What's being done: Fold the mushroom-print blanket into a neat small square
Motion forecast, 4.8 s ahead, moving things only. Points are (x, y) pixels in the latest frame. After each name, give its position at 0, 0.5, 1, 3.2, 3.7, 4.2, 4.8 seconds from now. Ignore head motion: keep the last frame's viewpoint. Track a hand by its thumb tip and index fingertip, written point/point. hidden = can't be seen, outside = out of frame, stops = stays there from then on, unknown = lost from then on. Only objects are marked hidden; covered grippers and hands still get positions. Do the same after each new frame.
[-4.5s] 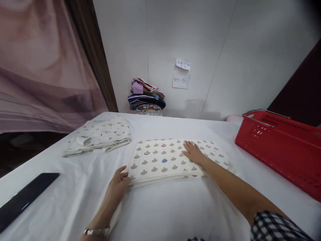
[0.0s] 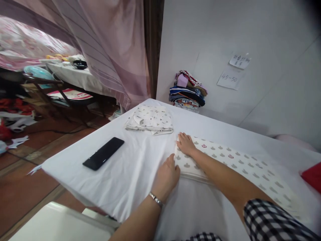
white mushroom-print blanket: (226, 164) (229, 165) (223, 164) (207, 164) (208, 164) (210, 163) (219, 163)
right hand: (177, 141)/(178, 135) (172, 147)/(173, 139) (197, 140)/(197, 139) (242, 148)/(244, 152) (266, 151)/(261, 155) (258, 162)/(259, 156) (262, 173)/(263, 165)

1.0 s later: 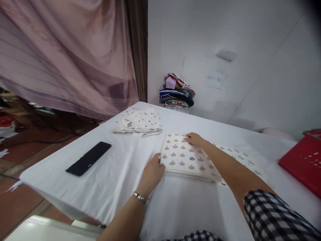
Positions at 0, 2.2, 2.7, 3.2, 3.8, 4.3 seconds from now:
white mushroom-print blanket: (208, 159) (197, 161) (198, 161) (199, 160) (205, 159) (206, 160)
right hand: (185, 138)/(186, 138) (227, 143)/(230, 147) (247, 144)/(244, 148) (241, 155)/(242, 149) (244, 164)/(245, 157) (209, 148)/(210, 142)

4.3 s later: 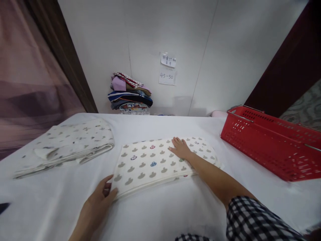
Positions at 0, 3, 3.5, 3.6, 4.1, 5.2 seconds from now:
right hand: (169, 147)/(171, 140) (215, 157)/(220, 152) (215, 158)/(216, 153) (214, 158)/(216, 152) (215, 159)/(216, 152) (162, 148)/(164, 141)

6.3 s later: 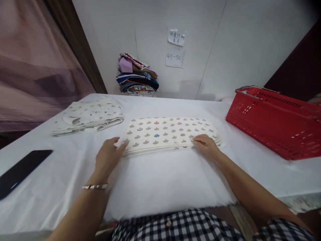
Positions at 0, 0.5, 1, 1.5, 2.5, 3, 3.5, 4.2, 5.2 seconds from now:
left hand: (129, 142)/(123, 139) (168, 144)/(168, 146) (166, 145)/(167, 146) (166, 143)/(164, 148) (165, 145)/(165, 147) (166, 145)/(165, 146) (165, 145)/(166, 146) (162, 141)/(161, 144) (152, 136)/(152, 136)
right hand: (195, 142)/(192, 141) (189, 143)/(186, 143) (191, 141)/(189, 144) (191, 143)/(188, 146) (209, 139)/(210, 142) (210, 143)/(208, 144) (212, 143)/(211, 146) (215, 140)/(211, 141) (200, 127)/(204, 124)

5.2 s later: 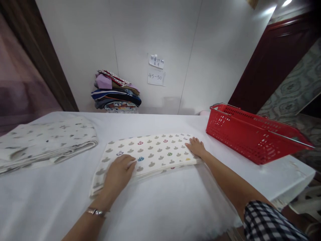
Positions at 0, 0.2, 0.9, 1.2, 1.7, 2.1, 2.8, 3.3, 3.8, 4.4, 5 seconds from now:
left hand: (135, 162)/(136, 161) (129, 162)/(123, 155) (128, 166)/(121, 156) (129, 166)/(121, 157) (129, 166)/(121, 157) (130, 165)/(122, 156) (123, 159)/(116, 153) (109, 162)/(101, 163) (110, 160)/(99, 160) (105, 166)/(99, 165) (106, 168)/(101, 169)
right hand: (186, 143)/(189, 139) (185, 140)/(186, 135) (170, 138)/(172, 132) (164, 141)/(165, 135) (149, 141)/(152, 134) (143, 146)/(146, 137) (128, 151)/(132, 142) (148, 145)/(152, 137) (150, 149)/(153, 142) (149, 158)/(151, 149) (112, 153)/(115, 145)

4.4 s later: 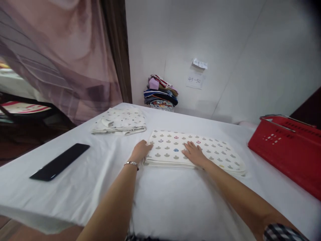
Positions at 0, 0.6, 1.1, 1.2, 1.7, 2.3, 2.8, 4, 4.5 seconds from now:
left hand: (151, 145)/(147, 144) (151, 147)/(148, 147) (152, 148)/(149, 147) (153, 147)/(149, 148) (149, 149)/(147, 153) (145, 162)/(144, 157) (145, 162)/(144, 158) (148, 155)/(145, 154) unknown
right hand: (183, 150)/(184, 144) (156, 138)/(158, 132) (154, 148)/(154, 143) (155, 149)/(153, 145) (148, 164)/(147, 162) (151, 159)/(149, 162) (150, 163)/(148, 162) (172, 165)/(166, 163) (230, 177)/(224, 167)

